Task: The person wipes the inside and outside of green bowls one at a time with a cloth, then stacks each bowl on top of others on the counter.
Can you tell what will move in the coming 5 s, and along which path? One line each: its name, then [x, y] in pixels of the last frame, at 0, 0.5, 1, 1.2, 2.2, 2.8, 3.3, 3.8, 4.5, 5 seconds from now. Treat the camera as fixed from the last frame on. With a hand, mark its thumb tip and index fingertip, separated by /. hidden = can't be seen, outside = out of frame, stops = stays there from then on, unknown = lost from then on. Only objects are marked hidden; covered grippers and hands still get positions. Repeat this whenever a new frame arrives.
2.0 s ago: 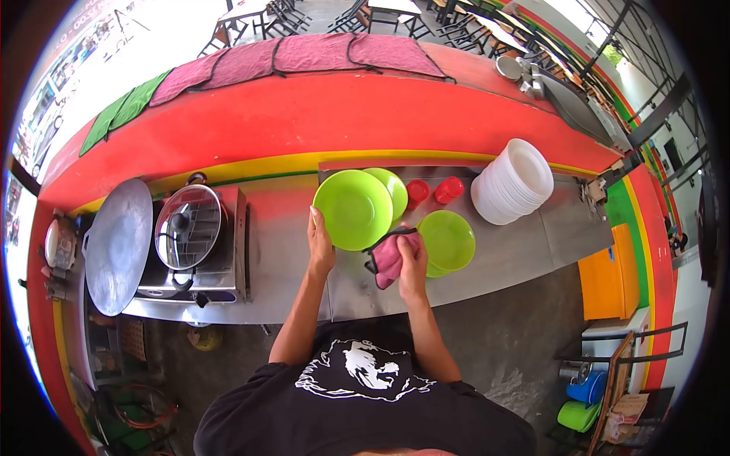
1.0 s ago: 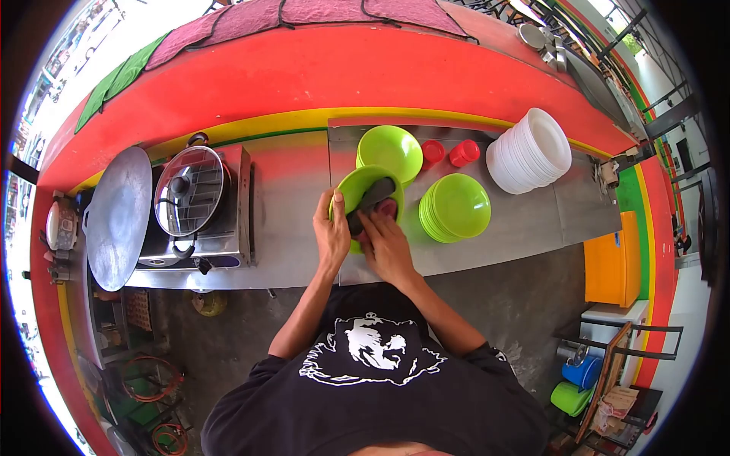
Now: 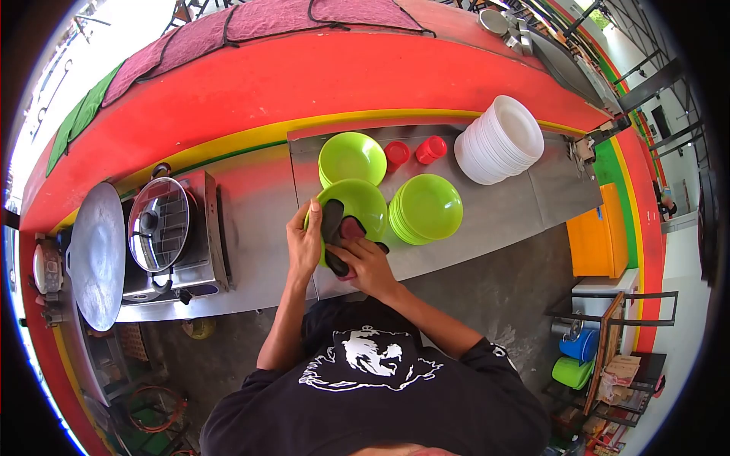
green plastic bowl: [348, 219] [350, 226] [337, 233] [331, 241] [348, 240] [344, 241] [342, 236] [343, 234] [339, 241] [341, 252]
pink and dark grey cloth: [342, 236] [345, 239] [326, 246] [339, 239] [350, 248] [354, 243] [336, 247] [333, 250] [343, 250] [390, 244]
left hand: [316, 202]/[325, 200] [329, 221]/[337, 199] [315, 233]/[323, 209] [316, 233]/[322, 212] [320, 224]/[336, 216] [319, 230]/[332, 222] [313, 225]/[328, 217] [313, 229]/[331, 220] [303, 225]/[326, 223] [295, 223]/[316, 229]
right hand: [348, 271]/[332, 245] [346, 277]/[335, 246] [324, 289]/[316, 249] [333, 288]/[329, 240] [350, 285]/[339, 256] [352, 279]/[344, 249] [347, 280]/[326, 255] [339, 286]/[326, 260] [348, 283]/[333, 262] [374, 252]/[374, 229]

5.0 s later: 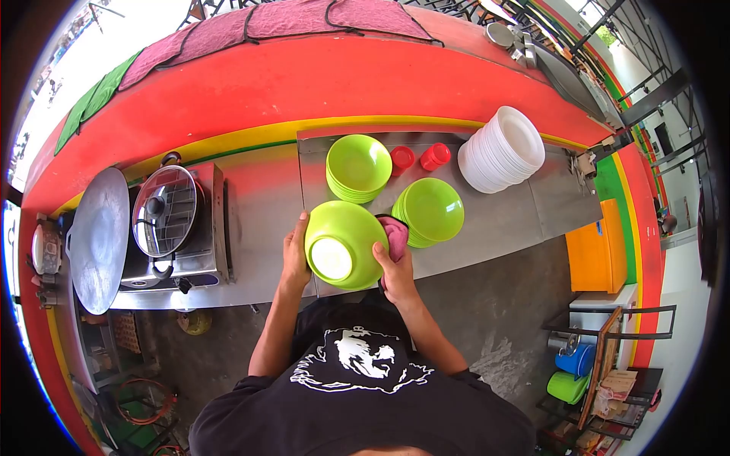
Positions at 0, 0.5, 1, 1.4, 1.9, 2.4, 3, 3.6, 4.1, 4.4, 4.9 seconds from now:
green plastic bowl: [346, 244] [343, 251] [342, 250] [352, 281] [358, 240] [353, 261] [360, 234] [342, 268] [341, 213] [342, 233] [354, 210]
pink and dark grey cloth: [394, 237] [383, 250] [380, 215] [353, 238] [399, 265] [390, 241] [401, 243] [358, 225] [382, 235] [382, 237] [395, 207]
left hand: [302, 213]/[321, 221] [307, 209]/[325, 228] [307, 206]/[321, 235] [345, 230]/[341, 250] [294, 218]/[321, 239] [336, 218]/[344, 243] [303, 224]/[331, 242] [340, 220]/[335, 240] [285, 223]/[314, 219] [306, 198]/[324, 218] [313, 178]/[331, 198]
right hand: [378, 243]/[379, 223] [369, 262]/[390, 215] [359, 254]/[367, 220] [341, 271]/[346, 231] [398, 256]/[404, 241] [380, 246]/[387, 221] [410, 232]/[408, 217] [351, 252]/[353, 223] [394, 218]/[392, 207] [380, 217]/[379, 213] [379, 226]/[396, 201]

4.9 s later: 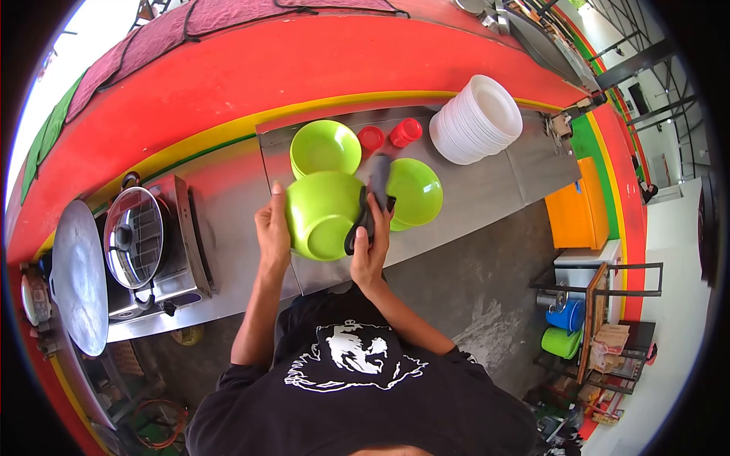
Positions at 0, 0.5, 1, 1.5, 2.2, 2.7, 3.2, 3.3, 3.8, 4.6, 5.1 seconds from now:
green plastic bowl: [326, 215] [361, 206] [408, 219] [418, 195] [410, 189] stops
pink and dark grey cloth: [371, 205] [404, 226] [446, 226] [453, 191] [441, 170] [441, 168] [449, 158] [439, 158] [366, 186] [360, 161] [357, 164]
left hand: [277, 186]/[300, 203] [305, 207]/[320, 194] [379, 180]/[387, 166] [401, 174]/[402, 156] [386, 181]/[380, 166] [386, 183]/[378, 168] [368, 178]/[356, 165] [359, 179]/[348, 167] [309, 189]/[304, 178] [289, 150]/[287, 141] [287, 154]/[283, 138]
right hand: [356, 230]/[371, 198] [419, 215]/[407, 199] [447, 212]/[442, 199] [448, 190]/[454, 179] [434, 171]/[440, 161] [435, 168]/[439, 157] [446, 156]/[452, 142] [438, 157]/[443, 142] [364, 181]/[367, 161] [349, 157]/[367, 140] [354, 156]/[369, 141]

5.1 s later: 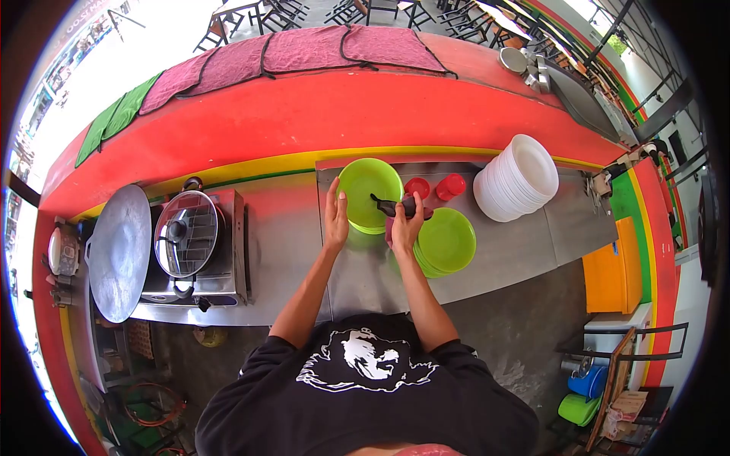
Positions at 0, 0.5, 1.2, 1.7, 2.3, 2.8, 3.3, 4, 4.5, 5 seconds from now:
green plastic bowl: [370, 194] [360, 217] [370, 247] [370, 257] [366, 256] [403, 247] [413, 272] [405, 273] [405, 277] [398, 288]
pink and dark grey cloth: [401, 211] [396, 231] [377, 250] [369, 264] [371, 269] [416, 260] [433, 277] [418, 284] [415, 282] [410, 287]
left hand: [341, 193]/[340, 178] [325, 209]/[334, 196] [342, 230]/[354, 222] [348, 235]/[363, 232] [352, 259]/[357, 234] [398, 269]/[393, 240] [418, 290]/[412, 268] [400, 290]/[397, 271] [400, 289]/[401, 264] [396, 291]/[393, 270]
right hand: [400, 204]/[415, 191] [399, 231]/[405, 212] [349, 292]/[359, 260] [342, 307]/[342, 266] [359, 309]/[352, 285] [397, 306]/[391, 281] [421, 320]/[414, 301] [398, 327]/[393, 305] [392, 326]/[389, 300] [408, 329]/[397, 311]

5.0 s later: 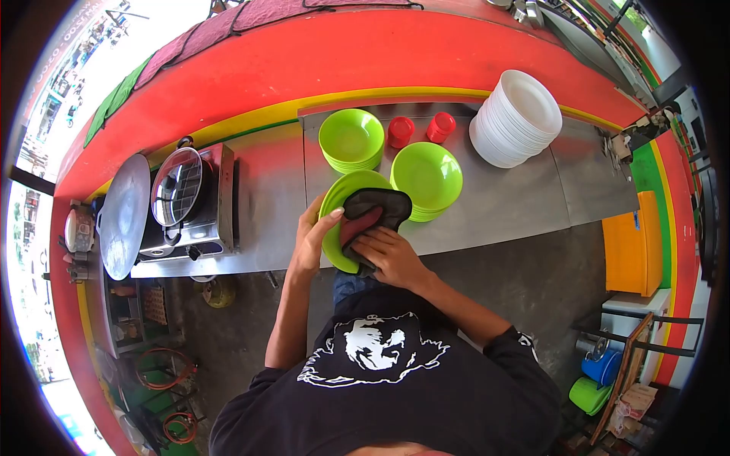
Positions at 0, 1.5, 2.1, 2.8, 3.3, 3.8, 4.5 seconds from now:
green plastic bowl: [358, 219] [397, 221] [404, 214] [415, 230] [410, 237] [417, 246] [397, 221]
pink and dark grey cloth: [372, 219] [414, 210] [424, 240] [465, 226] [466, 229] [446, 240] [431, 232]
left hand: [338, 213]/[344, 194] [377, 221]/[386, 199] [371, 195]/[384, 193] [375, 186]/[390, 206] [384, 182]/[400, 205] [402, 195]/[403, 216] [344, 186]/[366, 216]
right hand: [372, 268]/[354, 244] [376, 258]/[385, 213] [407, 271]/[410, 252] [462, 245]/[448, 226] [466, 256]/[479, 214] [436, 241]/[429, 235] [408, 242]/[441, 195]

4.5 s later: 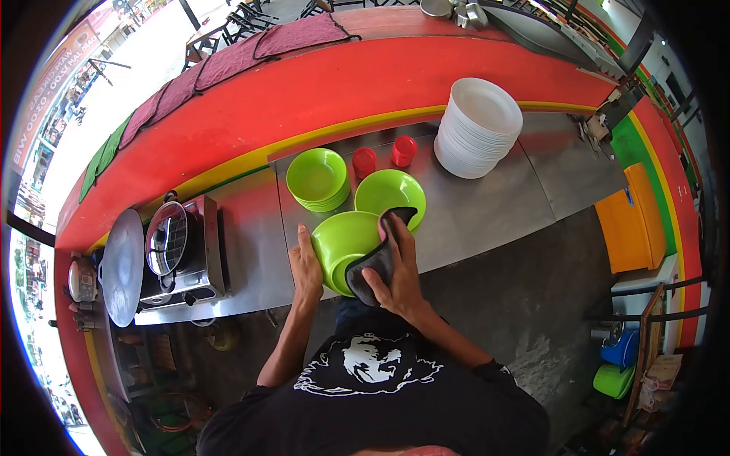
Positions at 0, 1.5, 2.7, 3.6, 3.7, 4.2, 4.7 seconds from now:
green plastic bowl: [350, 252] [339, 291] [376, 267] [329, 275] [318, 277] [312, 254] [313, 241]
pink and dark grey cloth: [380, 258] [361, 279] [398, 277] [385, 259] [379, 259] [324, 255] [338, 230]
left hand: [301, 226]/[327, 250] [321, 259]/[340, 266] [342, 259]/[361, 276] [327, 222]/[343, 238] [322, 228]/[325, 218] [302, 213]/[310, 250] [295, 202]/[326, 227]
right hand: [359, 270]/[385, 221] [345, 289]/[334, 259] [410, 263]/[407, 238] [343, 286]/[336, 257] [331, 286]/[321, 257] [328, 229]/[334, 204] [320, 268]/[323, 237]

